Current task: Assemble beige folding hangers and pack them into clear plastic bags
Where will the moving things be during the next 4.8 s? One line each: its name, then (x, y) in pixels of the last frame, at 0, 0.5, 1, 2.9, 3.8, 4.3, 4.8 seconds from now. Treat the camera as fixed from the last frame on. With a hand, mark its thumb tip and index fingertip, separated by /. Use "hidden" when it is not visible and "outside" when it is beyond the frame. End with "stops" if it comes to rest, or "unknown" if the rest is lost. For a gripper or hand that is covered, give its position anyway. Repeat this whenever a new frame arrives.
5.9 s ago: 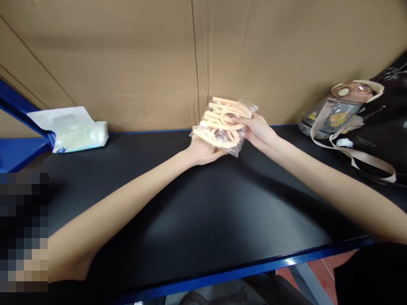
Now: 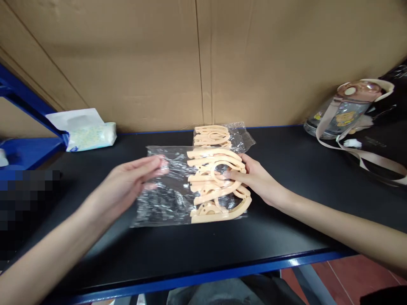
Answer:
clear plastic bag: (188, 186) (182, 127) (284, 133) (287, 139) (287, 139) hidden hidden
clear plastic bag: (223, 136) (223, 136) (223, 137) (117, 125) (307, 136) (284, 130) (284, 130)
beige folding hanger: hidden hidden hidden hidden (244, 159) (245, 156) (250, 124)
left hand: (158, 161)/(161, 159) (142, 108)/(142, 106) (205, 135)/(195, 123) (80, 98)/(86, 90) (217, 143)/(220, 138) (226, 134)/(223, 139) (213, 104)/(215, 112)
right hand: (221, 177)/(227, 162) (243, 137)/(235, 137) (305, 129)/(315, 111) (233, 168)/(233, 164) (283, 114)/(280, 111) (228, 142)/(231, 146) (224, 107)/(219, 111)

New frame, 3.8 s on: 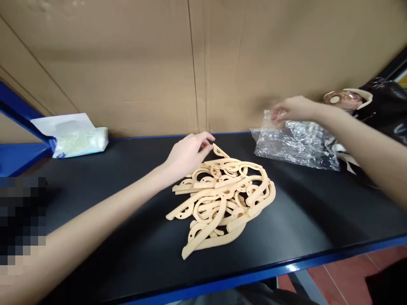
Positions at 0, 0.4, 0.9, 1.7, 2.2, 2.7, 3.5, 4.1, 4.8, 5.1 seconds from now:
clear plastic bag: (298, 142) (280, 137) stops
beige folding hanger: (238, 164) (239, 161) (242, 130) (201, 122) (199, 136) (190, 149) (191, 149) (221, 119) (258, 142) (243, 136)
beige hanger end piece: hidden hidden (188, 134) (161, 138) stops
beige hanger hook: hidden hidden hidden hidden hidden hidden hidden hidden (225, 152) (205, 141)
left hand: (212, 149)/(215, 144) (221, 140)/(218, 144) (207, 111)/(209, 120) (201, 122)/(207, 131) (213, 142)/(207, 144) (204, 134)/(195, 139) (195, 102)/(190, 104) (206, 113)/(211, 129) (219, 135)/(216, 148) (205, 129)/(205, 136)
right hand: (275, 121)/(272, 117) (223, 148)/(226, 151) (219, 114)/(213, 118) (232, 96)/(230, 94) (223, 133)/(217, 135) (241, 131)/(246, 127) (217, 134)/(207, 143) (223, 110)/(219, 113) (229, 118)/(226, 125) (244, 99)/(243, 103)

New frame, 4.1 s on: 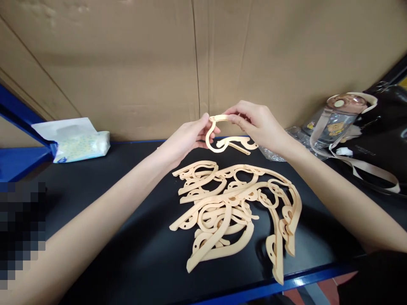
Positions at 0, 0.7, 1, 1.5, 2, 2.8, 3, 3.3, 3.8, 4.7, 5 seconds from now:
beige folding hanger: (229, 125) (266, 148) (248, 141) (221, 128) (210, 123) (238, 133) (231, 132) (236, 136) stops
beige folding hanger: (197, 169) (197, 169) (197, 169) (197, 169) (197, 169) (197, 169) (197, 169) (197, 169) (215, 142) (272, 140) (215, 127)
beige hanger hook: hidden (231, 158) (208, 145) stops
beige hanger end piece: hidden hidden hidden hidden hidden (208, 156) (186, 144) (177, 146) (172, 151) stops
left hand: (211, 118)/(216, 134) (224, 140)/(221, 153) (209, 133)/(208, 140) (204, 132)/(207, 137) (200, 128)/(202, 131) (212, 139)/(207, 148) (189, 133)/(186, 140) (182, 139)/(182, 136) (205, 127)/(204, 130) (200, 136)/(194, 138) (204, 120)/(212, 138)
right hand: (228, 115)/(224, 118) (234, 122)/(231, 130) (248, 103)/(248, 108) (238, 130)/(238, 128) (235, 129)/(232, 128) (231, 131)/(230, 138) (227, 134)/(228, 135) (209, 155)/(207, 153) (213, 127)/(218, 132) (241, 106)/(243, 119) (244, 106)/(246, 110)

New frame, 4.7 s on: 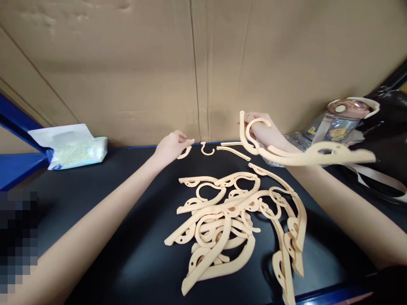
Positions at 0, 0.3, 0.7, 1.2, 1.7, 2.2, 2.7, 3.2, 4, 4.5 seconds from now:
beige folding hanger: (273, 148) (214, 134) (204, 147) (202, 150) (216, 148) (231, 157) (221, 133) (234, 139) (232, 145) (248, 147)
beige hanger end piece: (186, 146) hidden hidden hidden (172, 151) stops
beige hanger end piece: hidden hidden hidden hidden hidden hidden hidden hidden (211, 145) (176, 149)
left hand: (199, 142)/(192, 144) (203, 126)/(211, 144) (217, 146)/(212, 151) (217, 153)/(212, 158) (219, 133)/(229, 125) (215, 135)/(210, 146) (210, 131)/(209, 144) (205, 132)/(209, 143) (210, 150)/(205, 157) (181, 152)/(174, 156)
right hand: (241, 112)/(243, 126) (244, 112)/(246, 116) (224, 144)/(217, 144) (233, 137)/(232, 139) (215, 133)/(206, 153) (218, 136)/(217, 133) (233, 135)/(225, 137) (256, 111)/(249, 114) (229, 138)/(227, 145) (245, 152)/(251, 151)

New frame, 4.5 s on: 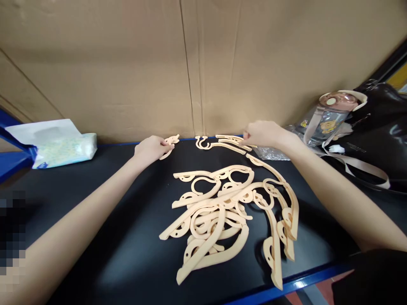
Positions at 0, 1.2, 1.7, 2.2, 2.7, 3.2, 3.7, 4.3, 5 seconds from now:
beige folding hanger: (282, 181) (264, 169) (274, 152) (238, 140) (199, 127) (194, 146) (208, 149) (221, 137) (253, 143)
beige hanger end piece: (169, 144) (162, 151) hidden hidden hidden hidden hidden hidden hidden
beige hanger end piece: hidden hidden (184, 131) (176, 147) hidden hidden hidden hidden (175, 153)
beige hanger hook: hidden hidden hidden hidden hidden hidden hidden (199, 152) (220, 140)
left hand: (175, 147)/(168, 152) (207, 133)/(208, 146) (188, 134)/(190, 140) (179, 127)/(177, 133) (201, 131)/(207, 133) (208, 148)/(212, 145) (196, 116)/(204, 126) (206, 132)/(202, 141) (219, 130)/(221, 138)
right hand: (239, 146)/(244, 145) (219, 135)/(219, 138) (239, 111)/(238, 125) unknown

